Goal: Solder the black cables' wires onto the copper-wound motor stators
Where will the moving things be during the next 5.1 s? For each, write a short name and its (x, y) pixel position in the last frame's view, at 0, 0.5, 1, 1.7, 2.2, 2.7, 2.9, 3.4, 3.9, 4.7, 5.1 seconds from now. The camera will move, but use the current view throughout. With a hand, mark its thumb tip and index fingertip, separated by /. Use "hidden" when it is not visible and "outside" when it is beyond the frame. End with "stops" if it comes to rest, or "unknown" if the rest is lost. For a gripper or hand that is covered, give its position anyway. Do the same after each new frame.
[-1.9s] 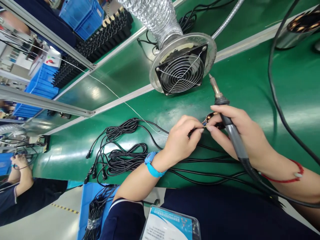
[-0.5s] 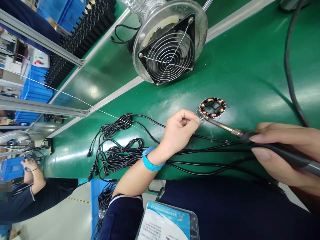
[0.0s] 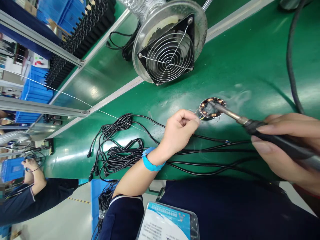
soldering iron: (273, 135) (240, 122) (229, 122) (238, 120) (237, 109) (256, 130) (265, 140) (266, 138) (266, 126) (234, 103) (227, 115)
copper-wound motor stator: (213, 109) (209, 109) (208, 109) (208, 108) (210, 108) (211, 108) (211, 108) (211, 108) (211, 108) (210, 109) (211, 117)
thin silver solder wire: (95, 107) (94, 106) (91, 107) (98, 94) (97, 101) (103, 105) (104, 107) (105, 108) (104, 107) (98, 103) (96, 113)
left hand: (201, 120)/(194, 123) (200, 118)/(195, 121) (210, 116)/(198, 123) (195, 120)/(199, 124) (193, 118)/(194, 121) (196, 118)/(196, 123) (197, 118)/(196, 123) (196, 118)/(195, 122) (196, 118)/(196, 122) (198, 119)/(190, 113) (202, 116)/(192, 120)
right hand: (248, 138)/(251, 137) (217, 119)/(209, 99) (210, 120)/(204, 104) (216, 121)/(206, 108) (212, 112)/(210, 92) unknown

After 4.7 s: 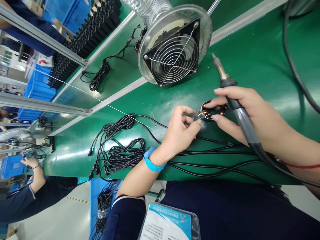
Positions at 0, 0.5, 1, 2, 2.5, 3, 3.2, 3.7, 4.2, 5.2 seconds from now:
soldering iron: (237, 105) (230, 117) (228, 119) outside outside outside (280, 92) (230, 107) (248, 105) (233, 103)
copper-wound motor stator: (213, 111) (214, 119) (216, 119) (147, 96) stops
copper-wound motor stator: hidden hidden hidden outside outside (307, 47) (220, 101) (210, 109) (214, 117) (217, 114)
black power cable: (152, 119) (150, 119) (152, 119) (138, 120) stops
thin silver solder wire: (102, 102) (100, 112) (101, 108) (88, 109) (83, 86) (76, 87) (78, 87) (74, 94) (78, 88) (90, 89)
left hand: (200, 121)/(192, 114) (205, 118)/(195, 121) (210, 118)/(200, 124) (119, 93)/(128, 92) (181, 109)/(189, 112) (190, 112)/(195, 119) (194, 112)/(193, 122) (203, 112)/(194, 125) (198, 123)/(198, 131) (207, 109)/(202, 119)
right hand: (213, 115)/(207, 93) (208, 123)/(202, 106) (209, 119)/(200, 109) unknown

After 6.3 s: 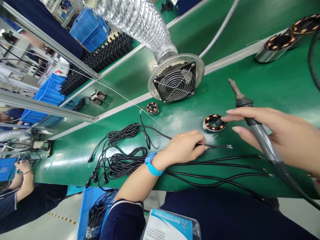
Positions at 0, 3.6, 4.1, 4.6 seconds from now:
soldering iron: (254, 123) (246, 135) (233, 121) (226, 120)
black power cable: (167, 137) (157, 131) stops
left hand: (205, 147)/(202, 147) (198, 116)/(195, 121) stops
right hand: (233, 129)/(224, 114) (230, 143)/(235, 132) (209, 126)/(208, 105) (206, 125)/(209, 103)

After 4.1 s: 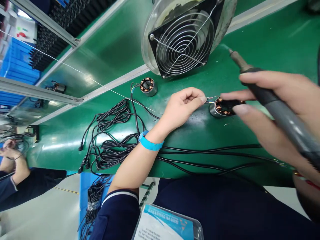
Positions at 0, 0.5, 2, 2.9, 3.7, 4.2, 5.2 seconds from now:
soldering iron: (270, 100) (253, 99) (288, 138) (282, 140) (263, 116) (249, 116) (249, 108)
black power cable: (153, 115) (152, 114) (156, 121) stops
thin silver solder wire: (105, 87) (105, 87) (102, 91) (106, 92) (101, 87) (106, 76) (104, 87)
left hand: (208, 97)/(203, 102) (208, 99)/(202, 104) (207, 116)/(207, 120) (207, 115)/(207, 118) (209, 114)/(209, 117) (216, 116)/(221, 118) (200, 113)/(205, 116)
right hand: (227, 108)/(231, 76) (219, 107)/(231, 74) (272, 141)/(270, 136) (257, 141)/(260, 137) (227, 117)/(235, 89) (221, 116)/(227, 91) (225, 108)/(218, 90)

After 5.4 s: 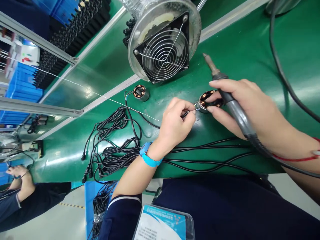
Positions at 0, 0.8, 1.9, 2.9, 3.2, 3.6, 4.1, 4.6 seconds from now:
soldering iron: (231, 103) (258, 133) (230, 103) (229, 103) (226, 105) (227, 108) (230, 107) (229, 111)
copper-wound motor stator: (210, 101) (212, 101) (209, 101) (209, 109) (208, 114) (211, 117) (213, 116) (213, 114)
thin silver solder wire: (102, 97) (109, 102) (105, 99) (98, 101) (100, 103) (103, 97) (105, 95) (97, 101)
left hand: (190, 112)/(193, 114) (192, 111)/(194, 116) (192, 111)/(195, 113) (200, 104)/(194, 110) (196, 111)/(191, 114) (196, 111)/(192, 114) (205, 106)/(201, 115) (208, 114)/(194, 120)
right hand: (208, 107)/(205, 85) (245, 135)/(239, 131) (211, 105)/(202, 89) (208, 107)/(198, 88) (204, 107)/(197, 95) (207, 109)/(199, 99) (212, 106)/(202, 95) (210, 115)/(201, 100)

